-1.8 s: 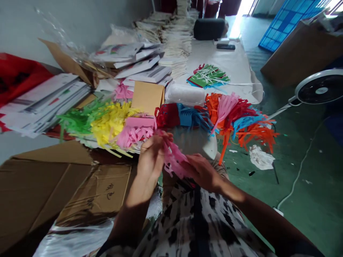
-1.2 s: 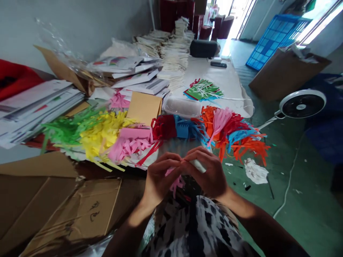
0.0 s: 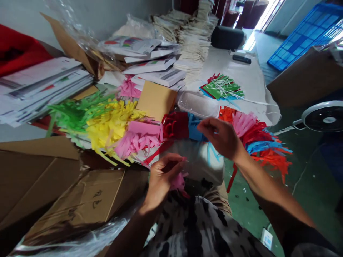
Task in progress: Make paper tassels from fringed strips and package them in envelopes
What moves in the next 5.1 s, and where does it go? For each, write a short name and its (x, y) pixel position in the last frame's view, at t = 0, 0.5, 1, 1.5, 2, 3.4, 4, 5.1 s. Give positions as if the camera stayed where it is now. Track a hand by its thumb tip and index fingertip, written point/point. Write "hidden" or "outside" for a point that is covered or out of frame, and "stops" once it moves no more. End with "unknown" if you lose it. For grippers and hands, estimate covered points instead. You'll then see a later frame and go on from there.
pink paper tassel: (179, 180) (180, 182) (184, 185) (188, 202) (199, 204) (237, 126) stops
left hand: (185, 163)/(184, 163) (199, 183)/(198, 182) (211, 190)/(209, 188) (214, 196)/(212, 191) (211, 197)/(208, 204) (105, 163)/(107, 152) (118, 177)/(123, 167) (82, 145)/(86, 146)
right hand: (199, 127)/(198, 129) (201, 180)/(201, 179) (213, 186)/(212, 188) (217, 193)/(216, 197) (224, 195)/(216, 195) unknown

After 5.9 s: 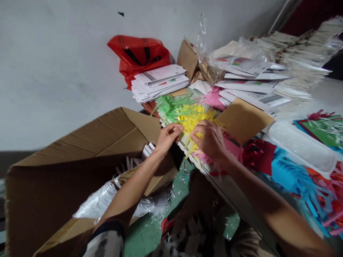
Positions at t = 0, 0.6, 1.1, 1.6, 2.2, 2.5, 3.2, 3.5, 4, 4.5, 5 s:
yellow fringed paper strip: (195, 125) (207, 117) (270, 159) outside outside outside outside outside outside outside (279, 218)
left hand: (184, 127)/(183, 130) (182, 122)/(182, 121) (184, 128)/(184, 131) (188, 126)/(185, 128) outside outside outside outside/(293, 249) outside/(288, 254) outside/(288, 247) (231, 196)/(248, 172)
right hand: (194, 133)/(192, 136) (213, 105)/(214, 104) unknown

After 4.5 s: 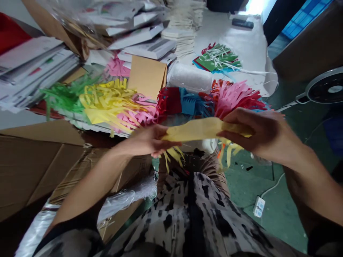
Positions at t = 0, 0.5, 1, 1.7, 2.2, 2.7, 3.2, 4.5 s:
yellow fringed paper strip: (195, 129) (183, 137) (191, 140) (188, 140) (187, 140) (196, 139) (196, 139) (184, 139)
left hand: (180, 147)/(179, 150) (151, 145)/(151, 120) (183, 152)/(188, 148) (173, 137)/(174, 134) (174, 137)/(176, 133) (180, 142)/(191, 139) (178, 141)/(189, 139) (147, 142)/(155, 139)
right hand: (220, 135)/(225, 130) (202, 145)/(198, 146) (207, 149)/(201, 145) (201, 137)/(204, 138) (200, 134)/(205, 138) (210, 134)/(214, 129) (213, 148)/(212, 147) (198, 149)/(193, 144)

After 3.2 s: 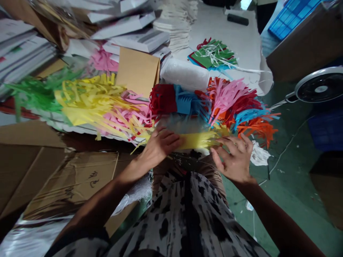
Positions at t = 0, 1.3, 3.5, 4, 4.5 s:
yellow fringed paper strip: (193, 141) (180, 140) (170, 137) (186, 138) (183, 137)
left hand: (174, 143)/(185, 140) (139, 145)/(148, 141) unknown
right hand: (210, 150)/(210, 148) (194, 151)/(190, 146) (196, 144)/(197, 147) (197, 143)/(194, 144) (197, 138)/(199, 140)

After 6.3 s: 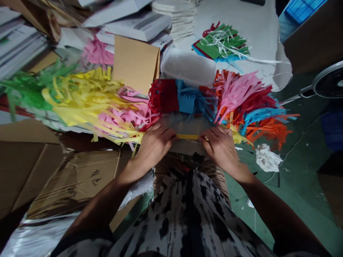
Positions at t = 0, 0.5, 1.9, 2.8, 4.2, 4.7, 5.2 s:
yellow fringed paper strip: (188, 136) (187, 136) (192, 137) (191, 136) (198, 160) (199, 179) (213, 186)
left hand: (177, 137)/(174, 138) (173, 134)/(171, 134) (187, 134)/(185, 135) (179, 133)/(177, 132) (203, 168)/(196, 171) (209, 170)/(204, 170) (220, 176)/(216, 174)
right hand: (201, 137)/(202, 139) (201, 134)/(202, 136) (199, 139)/(198, 140) (206, 136)/(206, 139) (208, 154)/(203, 158) (212, 162)/(209, 167) (229, 168)/(227, 174)

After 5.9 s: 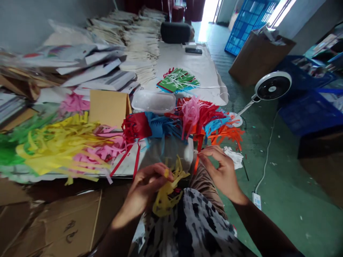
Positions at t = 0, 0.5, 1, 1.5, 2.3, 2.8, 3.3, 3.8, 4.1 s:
yellow fringed paper strip: (168, 191) (133, 192) (129, 184) (122, 194) (132, 201) (147, 201) (160, 187) (183, 114) (187, 106)
left hand: (168, 177)/(166, 178) (133, 175)/(134, 176) (134, 163)/(137, 164) (129, 169)/(130, 171) (153, 181)/(155, 183) (159, 179)/(156, 175) (169, 168)/(170, 171) (186, 112)/(190, 113) (184, 116)/(188, 116)
right hand: (200, 158)/(197, 159) (171, 112)/(171, 114) (162, 107)/(161, 106) (146, 112)/(150, 114) (154, 181)/(145, 181) (159, 175)/(160, 174) (176, 152)/(180, 154) (219, 137)/(214, 138) (230, 144)/(226, 147)

